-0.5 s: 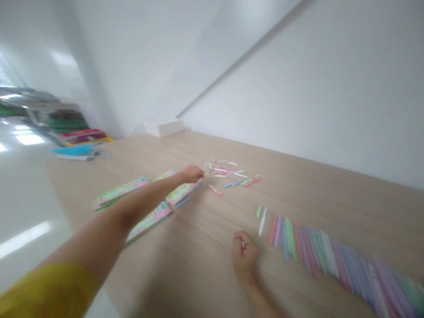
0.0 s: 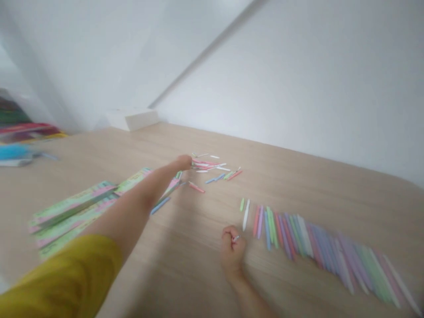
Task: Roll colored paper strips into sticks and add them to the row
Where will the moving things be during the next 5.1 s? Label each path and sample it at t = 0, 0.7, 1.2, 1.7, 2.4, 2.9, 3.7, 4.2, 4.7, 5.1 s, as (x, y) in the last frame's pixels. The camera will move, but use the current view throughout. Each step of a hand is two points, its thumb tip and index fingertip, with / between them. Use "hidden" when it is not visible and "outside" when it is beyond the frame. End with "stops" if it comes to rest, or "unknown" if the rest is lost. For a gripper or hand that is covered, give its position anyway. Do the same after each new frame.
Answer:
pink pen barrel with white refill: (235, 239) (243, 237) (235, 241) (230, 238) (204, 244) (202, 248) (199, 245) (199, 248) stops
pink pen cap: hidden hidden hidden hidden (177, 247) (174, 256) (192, 247) (191, 249) (194, 252) (193, 255)
left hand: (193, 165)/(191, 161) (198, 163)/(196, 160) (204, 166)/(203, 165) (202, 176)/(199, 175) (178, 244)/(184, 256) (177, 251)/(180, 265) (195, 250)/(199, 216) (200, 254)/(195, 210) (196, 250)/(192, 220) (192, 260)/(190, 228)
right hand: (227, 233)/(221, 239) (230, 232)/(226, 239) (227, 233)/(222, 241) (223, 234)/(218, 239) (208, 241)/(207, 246) (207, 243)/(209, 247) (202, 242)/(205, 244) (198, 244)/(206, 241) (194, 244)/(203, 246) (195, 248)/(199, 249)

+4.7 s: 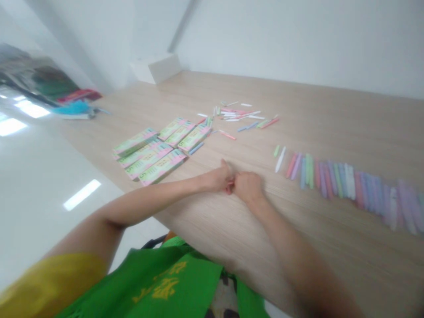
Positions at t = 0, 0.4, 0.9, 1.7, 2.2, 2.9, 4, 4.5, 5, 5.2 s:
pink pen barrel with white refill: (234, 184) (233, 183) (232, 183) (231, 183) (230, 183) (231, 185) (231, 183) (227, 178) (271, 169) (276, 164)
pink pen cap: (230, 185) (230, 185) (228, 184) (224, 183) (226, 183) (226, 184) (229, 182) (227, 180) (252, 175) (261, 174)
left hand: (232, 183)/(227, 162) (229, 188)/(225, 167) (231, 176)/(236, 163) (225, 186)/(219, 180) (229, 190)/(224, 176) (229, 184)/(221, 186) (231, 181)/(224, 184) (225, 177)/(219, 182) (271, 171)/(259, 172) (276, 163)/(264, 167)
right hand: (229, 180)/(237, 182) (230, 182)/(233, 184) (234, 180)/(237, 183) (235, 178)/(238, 181) (234, 179)/(237, 182) (232, 179)/(237, 182) (234, 179)/(237, 181) (232, 178)/(231, 166) (234, 185)/(235, 189) (241, 179)/(242, 185)

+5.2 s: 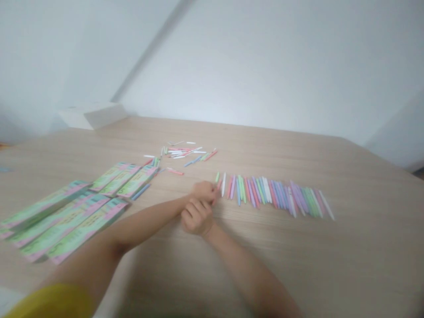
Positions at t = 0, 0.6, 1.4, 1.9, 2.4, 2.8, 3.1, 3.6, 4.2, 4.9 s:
pink pen cap: (202, 201) (221, 193) stops
green pen cap: (217, 178) (218, 176) (201, 181) stops
green pen barrel: (205, 156) (205, 156) (205, 156) (205, 165) (205, 177) (199, 204) (195, 209) (202, 201) (190, 211) (191, 214)
left hand: (218, 188)/(210, 193) (219, 178)/(214, 177) (201, 155)/(197, 157) (204, 160)/(204, 157) (196, 184)/(198, 185) (178, 208)/(184, 207) (161, 163)/(167, 160) (169, 163)/(169, 163) (183, 208)/(178, 216) (156, 154)/(156, 158)
right hand: (184, 213)/(187, 218) (209, 203)/(209, 205) (196, 202)/(198, 199) (194, 204)/(195, 202) (203, 192)/(205, 182) (192, 208)/(192, 212) (190, 210)/(189, 209) (198, 201)/(197, 202) (179, 208)/(181, 206) (182, 212)/(185, 207)

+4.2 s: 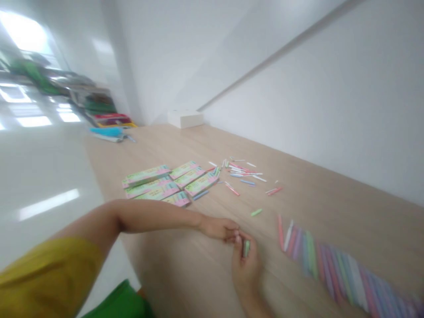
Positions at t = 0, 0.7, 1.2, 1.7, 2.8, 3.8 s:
thin pen refill: hidden hidden hidden hidden (242, 233) (240, 244)
left hand: (244, 242)/(232, 245) (225, 168)/(222, 170) (227, 172)/(226, 168) unknown
right hand: (238, 239)/(239, 236) (240, 244)/(241, 239) (243, 238)/(242, 235) (240, 238)/(238, 234) (248, 240)/(239, 245) (249, 235)/(247, 247)

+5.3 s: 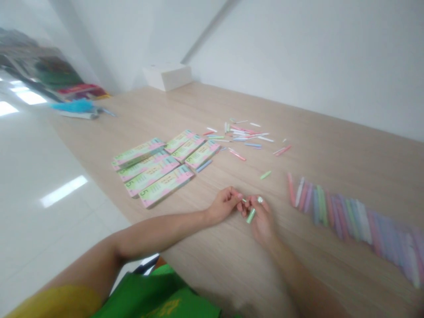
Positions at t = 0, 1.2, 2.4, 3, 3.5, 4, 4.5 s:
green pen barrel: (253, 212) (252, 218) hidden (263, 209) (258, 212) (257, 217) (261, 216)
thin pen refill: (244, 201) (245, 202) (242, 194) (249, 207) (247, 212) (246, 203) (245, 195)
left hand: (243, 196)/(240, 201) (244, 197)/(243, 204) (242, 192)/(240, 200) (248, 211)/(246, 209) (251, 218)/(248, 216) (259, 225)/(258, 212) (250, 200)/(246, 200)

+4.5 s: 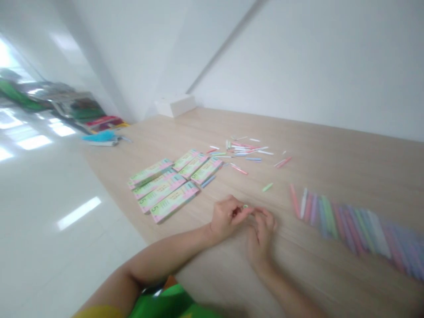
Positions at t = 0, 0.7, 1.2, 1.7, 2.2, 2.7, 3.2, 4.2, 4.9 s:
green pen barrel: (263, 227) (268, 224) (285, 213) (286, 214) (282, 214) (277, 212) (269, 210) (254, 216) (247, 220)
left hand: (251, 212)/(248, 212) (215, 149)/(213, 149) unknown
right hand: (252, 224)/(249, 212) (264, 226)/(258, 227) (280, 214)/(278, 214) (278, 216)/(275, 216) (276, 215)/(272, 217) (274, 214)/(269, 216) (270, 214)/(264, 213) (259, 217)/(252, 218) (253, 218)/(250, 222)

